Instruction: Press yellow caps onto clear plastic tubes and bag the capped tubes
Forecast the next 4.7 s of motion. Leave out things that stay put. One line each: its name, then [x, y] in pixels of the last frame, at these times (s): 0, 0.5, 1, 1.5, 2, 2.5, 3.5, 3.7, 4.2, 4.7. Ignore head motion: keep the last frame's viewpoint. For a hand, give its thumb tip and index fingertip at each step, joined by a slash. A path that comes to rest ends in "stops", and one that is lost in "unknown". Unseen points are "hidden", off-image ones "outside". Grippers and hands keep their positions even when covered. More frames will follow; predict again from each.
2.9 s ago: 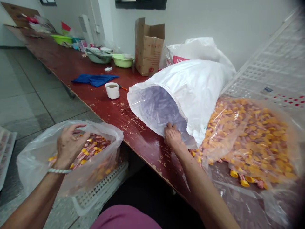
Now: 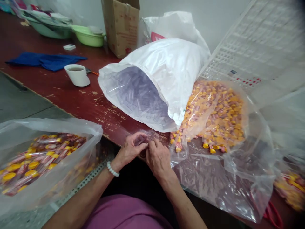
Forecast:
bunch of clear plastic tubes: [144, 139] [144, 146] [156, 158] [165, 169] [157, 157] [163, 163] [160, 162] [164, 164] [165, 170] [159, 166]
yellow cap with pink insert: hidden hidden [184, 158] [176, 170] [165, 156] [170, 163] [167, 161] [171, 163] hidden hidden
yellow cap with pink insert: hidden hidden hidden hidden hidden [178, 161] [160, 156] [164, 157] hidden hidden
yellow cap with pink insert: hidden hidden hidden hidden hidden hidden [210, 147] [205, 149] [169, 167] [157, 158]
left hand: [150, 144]/[148, 138] [152, 147]/[149, 141] [164, 166]/[165, 158] [170, 178]/[173, 173] [167, 164]/[163, 155] [172, 171]/[172, 162] [169, 171]/[165, 163] [173, 176]/[169, 168] [170, 182]/[169, 176] [167, 178]/[167, 171]
right hand: [149, 146]/[147, 146] [189, 137]/[189, 137] [190, 161]/[185, 153] [185, 149]/[184, 147] [198, 142]/[202, 141] [187, 164]/[181, 159] [212, 149]/[212, 147] [208, 151]/[205, 146] [195, 151]/[190, 141] [158, 178]/[165, 150]

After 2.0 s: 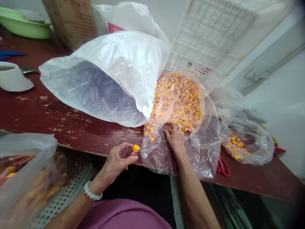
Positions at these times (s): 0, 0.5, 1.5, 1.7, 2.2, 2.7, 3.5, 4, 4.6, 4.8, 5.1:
bunch of clear plastic tubes: [128, 152] [133, 156] [130, 156] [134, 157] [136, 162] [128, 160] hidden hidden hidden hidden hidden
yellow cap with pink insert: [136, 149] [140, 154] [136, 153] [140, 154] hidden hidden hidden hidden hidden hidden hidden
yellow cap with pink insert: hidden [143, 149] [130, 150] [134, 150] hidden hidden hidden hidden hidden hidden hidden
yellow cap with pink insert: hidden hidden [179, 131] [171, 134] [141, 158] [126, 153] hidden hidden hidden hidden hidden
left hand: [137, 156]/[134, 148] [142, 161]/[142, 153] [139, 162]/[136, 155] [142, 164]/[139, 159] [142, 171]/[141, 166] [136, 169]/[138, 162] unknown
right hand: [169, 129]/[172, 128] [151, 150]/[145, 147] [180, 132]/[181, 131] [173, 134]/[172, 131] [156, 137]/[152, 128] [126, 171]/[132, 143] [142, 135]/[143, 127] [130, 117]/[124, 110] [130, 123]/[127, 120] [134, 120]/[135, 115] [132, 122]/[134, 117]

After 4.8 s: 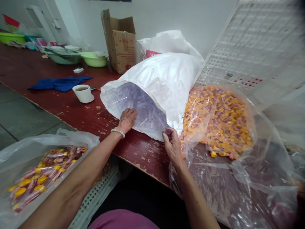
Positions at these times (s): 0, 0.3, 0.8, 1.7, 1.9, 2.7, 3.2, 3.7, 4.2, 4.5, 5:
bunch of clear plastic tubes: hidden [132, 135] [120, 129] [146, 147] [145, 147] [146, 156] [150, 159] [148, 167] [155, 168] [156, 165] [156, 166]
left hand: [135, 117]/[138, 116] [134, 135]/[136, 130] [126, 128]/[124, 129] [138, 144]/[145, 138] [135, 146]/[139, 143] [149, 157]/[153, 148] [149, 158]/[154, 145] [148, 170]/[154, 167] [152, 165]/[159, 156] [155, 168]/[161, 156] [165, 176]/[163, 158]
right hand: [163, 134]/[164, 129] [161, 136]/[163, 131] [162, 132]/[165, 126] [151, 152]/[150, 145] [152, 152]/[151, 146] [146, 161]/[147, 149] [149, 163]/[148, 155] [155, 168]/[150, 158] [151, 166]/[150, 158] [151, 166]/[165, 146] [150, 184]/[164, 149]

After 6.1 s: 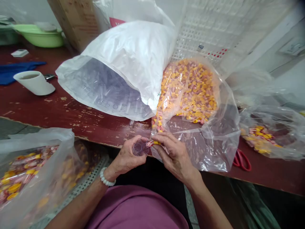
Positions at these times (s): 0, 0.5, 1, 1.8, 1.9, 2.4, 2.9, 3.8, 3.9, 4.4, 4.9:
bunch of clear plastic tubes: [140, 148] [147, 154] [130, 143] [140, 149] [142, 149] [145, 150] [149, 157] [147, 152] [146, 153] [149, 153] [142, 155]
yellow cap with pink insert: [153, 143] [155, 152] [137, 139] [148, 144] [151, 146] hidden hidden hidden hidden hidden hidden
yellow cap with pink insert: hidden hidden hidden [165, 128] [161, 130] [146, 139] [153, 152] hidden hidden hidden hidden
yellow cap with pink insert: hidden hidden hidden hidden [173, 126] [173, 126] [173, 126] [149, 144] [144, 147] [144, 148] [137, 147]
left hand: [146, 155]/[148, 144] [150, 161]/[152, 152] [141, 149]/[135, 139] [149, 157]/[148, 146] [150, 158]/[150, 148] [150, 161]/[152, 151] [151, 168]/[156, 160] [151, 164]/[152, 158] [151, 164]/[152, 159] [151, 166]/[154, 158] [149, 163]/[151, 155]
right hand: [157, 147]/[151, 138] [167, 127]/[167, 121] [152, 129]/[157, 123] [162, 128]/[165, 121] [154, 132]/[158, 125] [149, 139]/[149, 141] [155, 126]/[156, 118] [148, 147]/[143, 141] [148, 147]/[141, 141] [155, 129]/[154, 118] [140, 167]/[143, 142]

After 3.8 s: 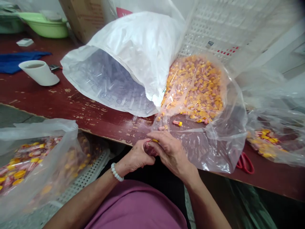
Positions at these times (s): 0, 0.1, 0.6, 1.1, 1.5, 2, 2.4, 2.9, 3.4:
bunch of clear plastic tubes: [150, 148] [149, 149] [152, 149] [145, 151] [145, 147] [144, 146] [148, 146] [147, 149] [142, 147]
yellow cap with pink insert: [154, 140] [149, 142] [147, 144] [140, 142] [139, 138] [138, 137] hidden hidden hidden
yellow cap with pink insert: [178, 123] [178, 123] [178, 123] [178, 123] [178, 123] [177, 124] [153, 142] hidden hidden
left hand: [153, 160]/[154, 154] [153, 160]/[154, 156] [153, 162]/[157, 155] [152, 159]/[154, 151] [152, 152]/[154, 147] [155, 154]/[154, 148] [155, 157]/[155, 144] [153, 159]/[153, 151] [149, 158]/[151, 148]
right hand: [153, 143]/[147, 137] [153, 142]/[145, 137] [160, 125]/[160, 114] [142, 162]/[147, 137] [148, 157]/[153, 129] [176, 126]/[174, 121] [157, 148]/[151, 134] [144, 160]/[148, 141] [142, 159]/[148, 133]

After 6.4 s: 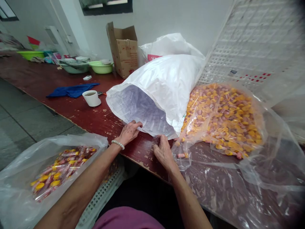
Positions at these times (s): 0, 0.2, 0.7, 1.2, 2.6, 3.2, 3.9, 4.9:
bunch of clear plastic tubes: [157, 141] [144, 147] [151, 144] [146, 147] [145, 156] [144, 175] [148, 169] [162, 170]
yellow cap with pink insert: [183, 155] [183, 155] [183, 155] [183, 155] [183, 155] [183, 155] [182, 154] [172, 167]
left hand: [138, 131]/[143, 128] [144, 151]/[147, 147] [124, 136]/[128, 134] unknown
right hand: [157, 145]/[155, 137] [150, 149]/[146, 135] [147, 144]/[149, 139] [144, 147]/[143, 142] [141, 158]/[148, 140] [133, 197]/[141, 155] [180, 153]/[182, 151] [188, 178]/[175, 164]

